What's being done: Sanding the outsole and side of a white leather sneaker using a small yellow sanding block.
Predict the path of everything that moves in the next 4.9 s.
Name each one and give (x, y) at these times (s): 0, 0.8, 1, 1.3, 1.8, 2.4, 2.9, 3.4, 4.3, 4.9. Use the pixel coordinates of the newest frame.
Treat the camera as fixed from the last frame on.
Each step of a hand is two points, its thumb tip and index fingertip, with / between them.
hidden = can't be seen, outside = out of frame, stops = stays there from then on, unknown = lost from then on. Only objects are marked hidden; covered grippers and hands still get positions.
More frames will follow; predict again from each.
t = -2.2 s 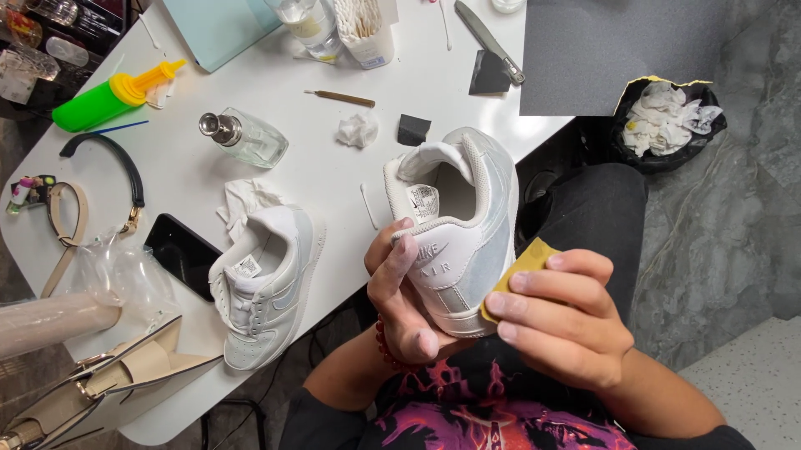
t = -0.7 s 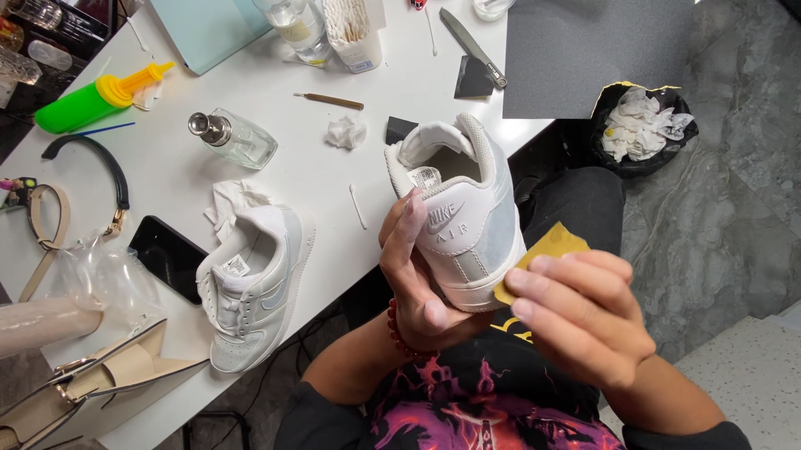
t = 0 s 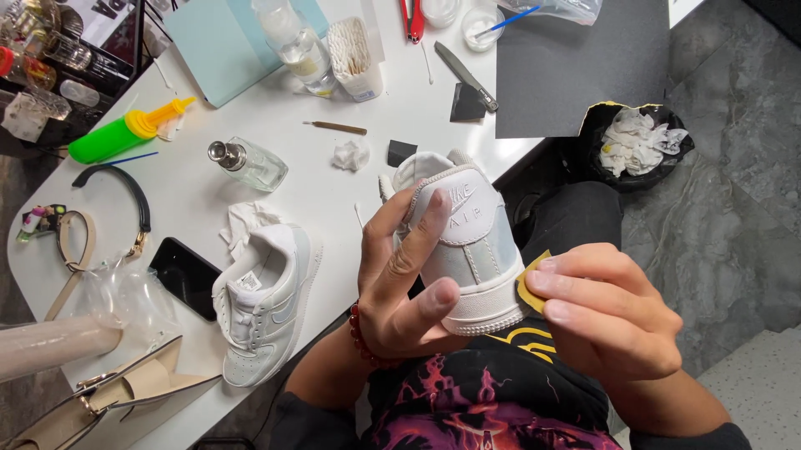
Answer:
white and pale blue leather sneaker: (463, 244) (481, 244) (494, 233) (494, 224) (504, 237) (485, 292) (479, 301) (478, 299) (483, 313) (477, 316)
small yellow-backed sandpaper piece: (534, 283) (521, 280) (526, 266) (554, 231) (567, 266) (496, 264) (486, 269) (516, 257) (500, 284) (497, 290)
left hand: (519, 318)/(450, 298) (498, 298)/(469, 226) (521, 291)/(475, 226) (500, 267)/(460, 205) (468, 247)/(464, 183) (458, 255)/(498, 244) (453, 257)/(497, 254) (450, 254)/(496, 256) (462, 269)/(501, 263) (458, 267)/(497, 262)
right hand: (533, 292)/(554, 294) (514, 283)/(511, 270) (519, 269)/(518, 254) (555, 232)/(553, 223) (577, 267)/(568, 261) (500, 281)/(490, 258) (493, 289)/(481, 265) (528, 260)/(522, 247) (523, 298)/(503, 276) (525, 308)/(498, 279)

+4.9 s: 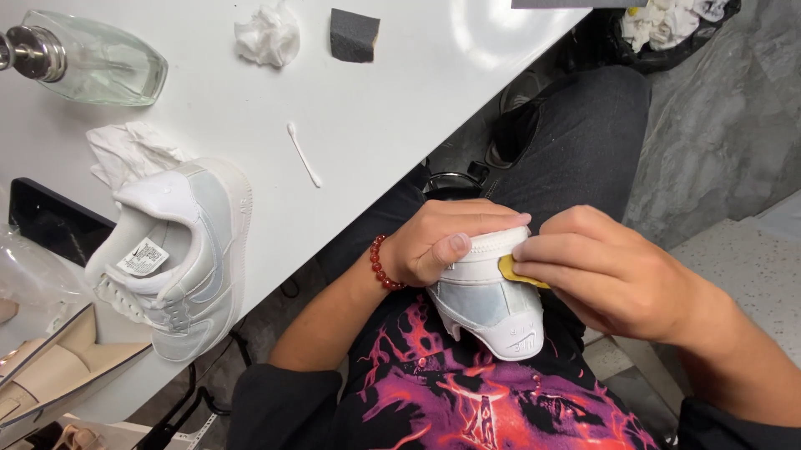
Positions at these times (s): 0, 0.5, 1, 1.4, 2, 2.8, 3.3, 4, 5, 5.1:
white and pale blue leather sneaker: (483, 296) (488, 307) (477, 313) (465, 298) (465, 296) (468, 294) (468, 299) (464, 304) (458, 317) (460, 313)
small yellow-backed sandpaper piece: (516, 270) (477, 272) (469, 284) (471, 275) (503, 263) (497, 253) (515, 255) (512, 282) (454, 292) (456, 286)
left hand: (463, 232)/(514, 215) (487, 226)/(529, 231) (475, 239)/(528, 228) (436, 228)/(495, 216) (430, 241)/(485, 230) (431, 237)/(482, 227) (436, 242)/(483, 230) (460, 305)/(471, 256) (453, 257)/(474, 249) (447, 256)/(472, 247)
right hand: (551, 296)/(521, 259) (521, 297)/(481, 271) (508, 312)/(465, 285) (503, 292)/(473, 268) (512, 274)/(500, 260) (510, 275)/(506, 255) (528, 272)/(517, 253) (527, 291)/(518, 278) (468, 304)/(455, 273) (482, 306)/(461, 273)

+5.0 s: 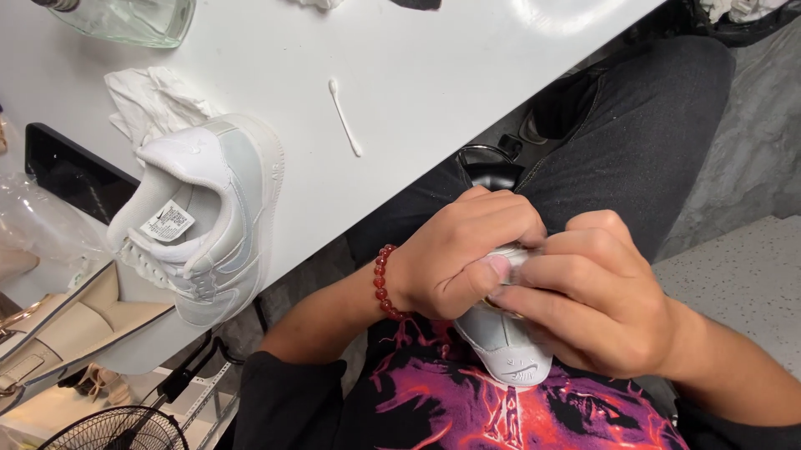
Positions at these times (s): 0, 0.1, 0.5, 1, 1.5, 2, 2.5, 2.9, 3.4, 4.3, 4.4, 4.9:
white and pale blue leather sneaker: (498, 328) (501, 323) (482, 314) (473, 307) (480, 303) (472, 304) (469, 304) (472, 309) (470, 315) (480, 307) (484, 308) (486, 315)
small yellow-backed sandpaper piece: (497, 301) (500, 295) (519, 287) (501, 278) (519, 264) (538, 219) (519, 224) (513, 239) (479, 283) (533, 270) (528, 269) (494, 273)
left hand: (501, 266)/(519, 254) (495, 264)/(517, 251) (466, 263)/(498, 253) (438, 249)/(484, 235) (445, 245)/(486, 237) (431, 246)/(475, 238) (432, 250)/(481, 231) (436, 251)/(473, 237) (445, 258)/(480, 244) (443, 250)/(484, 236) (447, 252)/(488, 238) (453, 255)/(482, 243)
right hand: (509, 314)/(502, 283) (525, 318)/(509, 284) (542, 305)/(525, 279) (502, 283)/(496, 266) (516, 267)/(514, 255) (545, 225)/(543, 214) (553, 230)/(532, 236) (514, 266)/(511, 249) (492, 290)/(482, 276) (541, 268)/(545, 247) (527, 276)/(524, 254) (503, 275)/(510, 263)

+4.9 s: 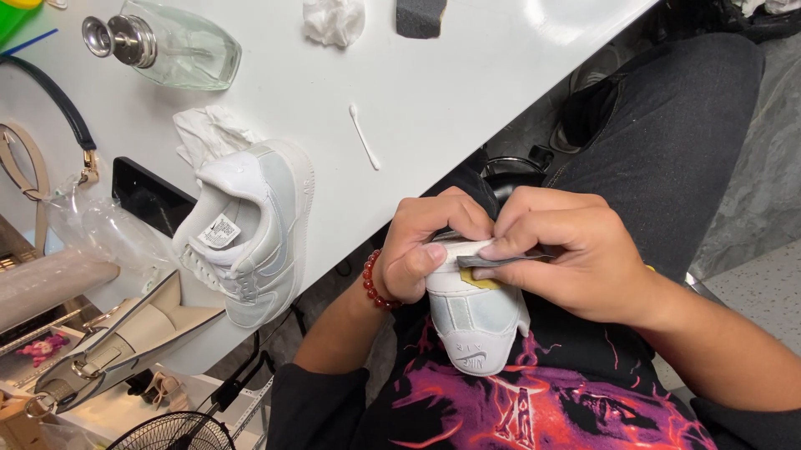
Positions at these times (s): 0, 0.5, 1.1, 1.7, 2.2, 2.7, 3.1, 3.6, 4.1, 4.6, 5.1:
white and pale blue leather sneaker: (476, 306) (474, 308) (475, 300) (478, 301) (469, 304) (467, 301) (467, 296) (461, 300) (463, 299) (478, 309) (483, 322)
small yellow-backed sandpaper piece: (486, 269) (495, 273) (504, 255) (499, 229) (489, 271) (474, 276) (488, 272) (468, 275) (490, 253) (496, 257) (471, 272)
left hand: (439, 251)/(475, 242) (442, 259)/(481, 249) (434, 249)/(475, 243) (439, 250)/(472, 237) (428, 246)/(471, 240) (433, 254)/(469, 241) (424, 249)/(461, 239) (422, 253)/(459, 243) (418, 238)/(454, 235) (440, 257)/(481, 254) (455, 264)/(490, 259)
right hand: (495, 271)/(499, 259) (511, 273)/(512, 267) (527, 250)/(530, 234) (504, 265)/(508, 234) (512, 283)/(497, 264) (492, 289)/(479, 267) (507, 276)/(494, 265) (476, 280)/(474, 268) (492, 252)/(493, 248) (514, 271)/(499, 258) (494, 298)/(471, 271)

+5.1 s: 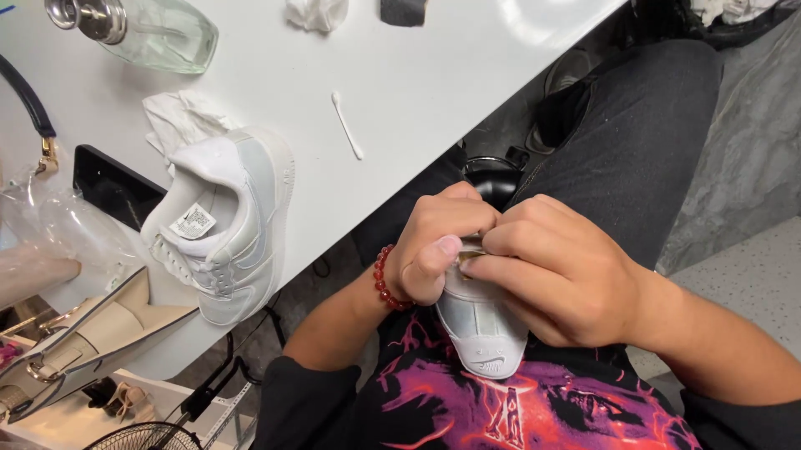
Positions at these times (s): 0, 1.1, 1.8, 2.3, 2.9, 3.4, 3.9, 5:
white and pale blue leather sneaker: (482, 312) (479, 293) (475, 298) (467, 301) (459, 293) stops
small yellow-backed sandpaper piece: (471, 261) (522, 258) (529, 315) (481, 291) (489, 237) (452, 260) (478, 248) (455, 255)
left hand: (454, 253)/(487, 250) (435, 261)/(472, 267) (440, 264)/(479, 267) (433, 255)/(474, 253) (413, 236)/(442, 240) (452, 277)/(449, 220) (451, 278)/(450, 228) (403, 298)/(413, 238)
right hand: (493, 288)/(471, 259) (539, 263)/(532, 250) (542, 317)/(542, 302) (498, 294)/(489, 279) (496, 248)/(490, 236) (470, 267)/(466, 254) (491, 257)/(486, 248) (470, 265)/(466, 252)

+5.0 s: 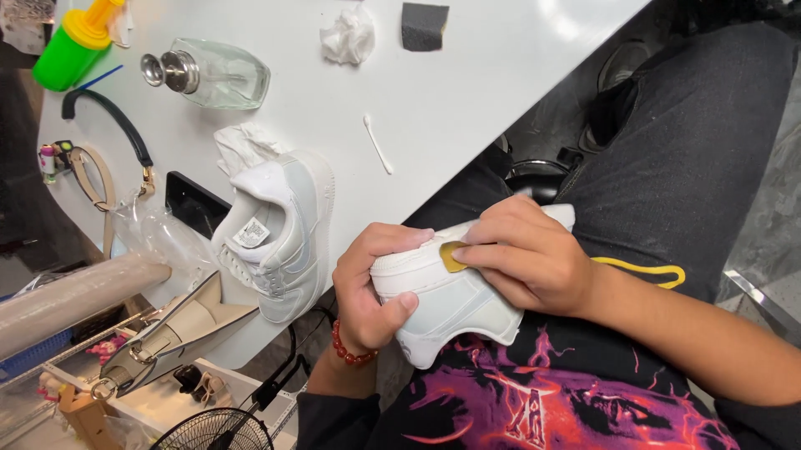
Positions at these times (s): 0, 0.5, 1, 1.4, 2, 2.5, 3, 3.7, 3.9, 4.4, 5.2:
white and pale blue leather sneaker: (457, 288) (472, 271) (478, 289) (475, 290) (484, 299) (489, 281) (475, 271) (483, 277) (487, 279) (472, 271) (455, 268)
small yellow-backed sandpaper piece: (454, 256) (490, 238) (482, 267) (476, 264) (455, 276) (466, 262) (546, 181) (457, 236) (452, 244) (503, 191) (470, 211)
left hand: (407, 295)/(417, 242) (416, 306)/(410, 250) (415, 317)/(422, 260) (403, 322)/(403, 264) (424, 317)/(422, 267) (411, 313)/(405, 259) (389, 306)/(387, 252) (419, 300)/(406, 246) (434, 292)/(420, 244) (403, 292)/(387, 239) (366, 298)/(353, 245)
right hand: (470, 266)/(461, 253) (516, 245)/(503, 232) (511, 282)/(496, 261) (504, 277)/(493, 256) (486, 289)/(472, 267) (498, 278)/(483, 250) (558, 204)/(558, 182) (496, 253)/(487, 231) (495, 268)/(475, 244) (533, 193)/(512, 171) (525, 245)/(495, 220)

